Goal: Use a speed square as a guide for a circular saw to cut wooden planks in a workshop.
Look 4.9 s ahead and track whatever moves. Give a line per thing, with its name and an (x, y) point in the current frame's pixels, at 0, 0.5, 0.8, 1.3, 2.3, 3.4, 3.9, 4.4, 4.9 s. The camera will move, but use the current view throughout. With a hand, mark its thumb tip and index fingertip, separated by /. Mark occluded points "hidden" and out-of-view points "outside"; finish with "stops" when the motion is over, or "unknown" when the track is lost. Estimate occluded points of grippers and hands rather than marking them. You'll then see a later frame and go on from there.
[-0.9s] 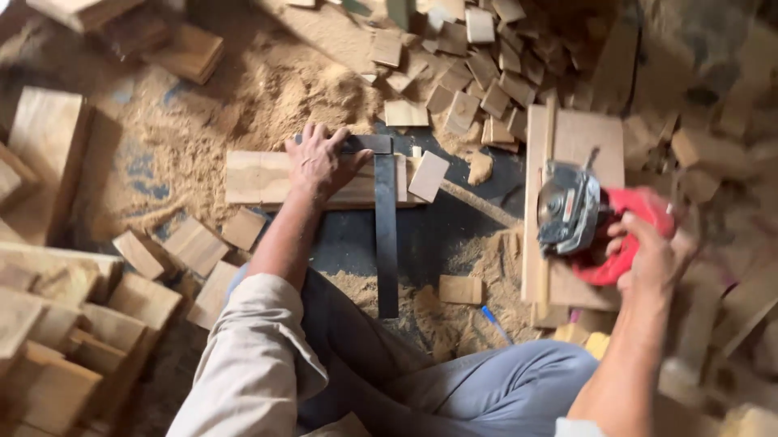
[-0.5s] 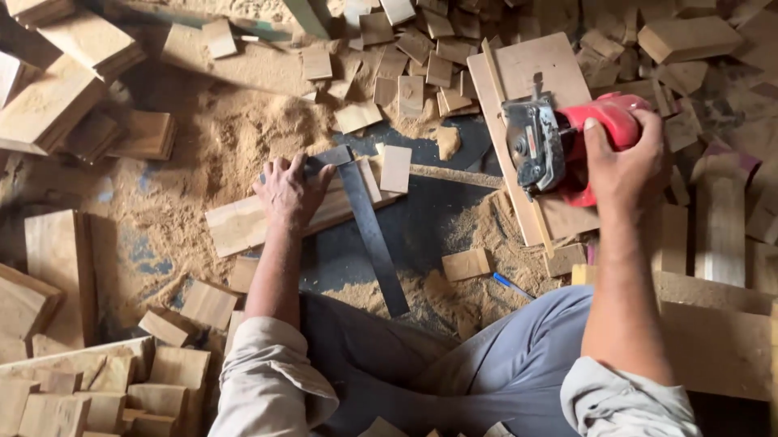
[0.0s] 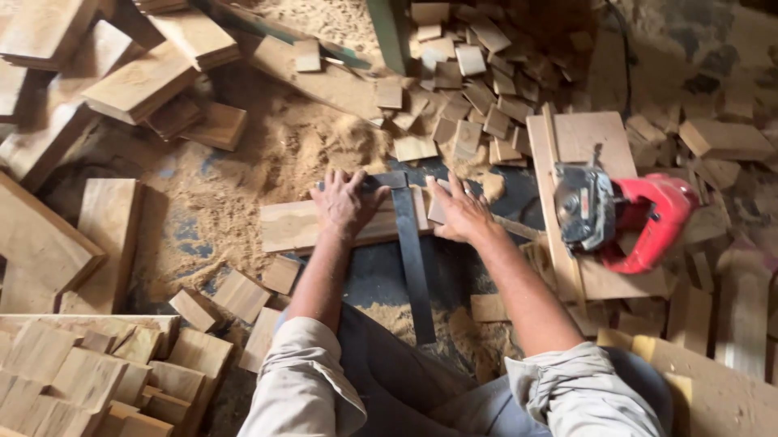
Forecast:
red circular saw with wooden base plate: (604, 210) (604, 210) (604, 210) (604, 210) (604, 210) (577, 215) (453, 251) (448, 248) (441, 241)
black metal try square: (408, 243) (408, 243) (413, 221) (500, 171) (410, 223) (397, 245) (398, 240) stops
wooden plank: (350, 220) (350, 220) (350, 220) (360, 210) (344, 204) (342, 212) stops
left hand: (388, 191)/(361, 169) (390, 183)/(366, 165) (384, 177)/(358, 155) (371, 229)/(379, 189) (362, 189)/(333, 158) (373, 192)/(350, 170) stops
right hand: (437, 233)/(429, 175) (430, 251)/(445, 237) (410, 267)/(417, 270) (465, 235)/(476, 238) (409, 271)/(420, 273) (607, 204)/(617, 196) (477, 258)/(478, 250) (472, 255)/(472, 258) (472, 249)/(471, 252)

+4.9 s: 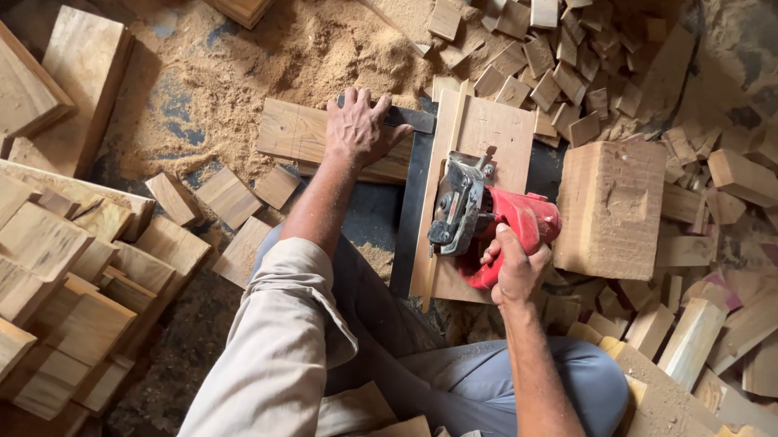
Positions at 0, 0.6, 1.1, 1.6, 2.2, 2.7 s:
red circular saw with wooden base plate: (479, 209) (477, 205) (477, 198) (479, 184) (480, 163) (480, 140)
right hand: (504, 227)/(501, 230) (504, 222)/(501, 224) (505, 214)/(503, 215) (507, 198)/(505, 201) (511, 170)/(509, 171) (512, 140)/(510, 142)

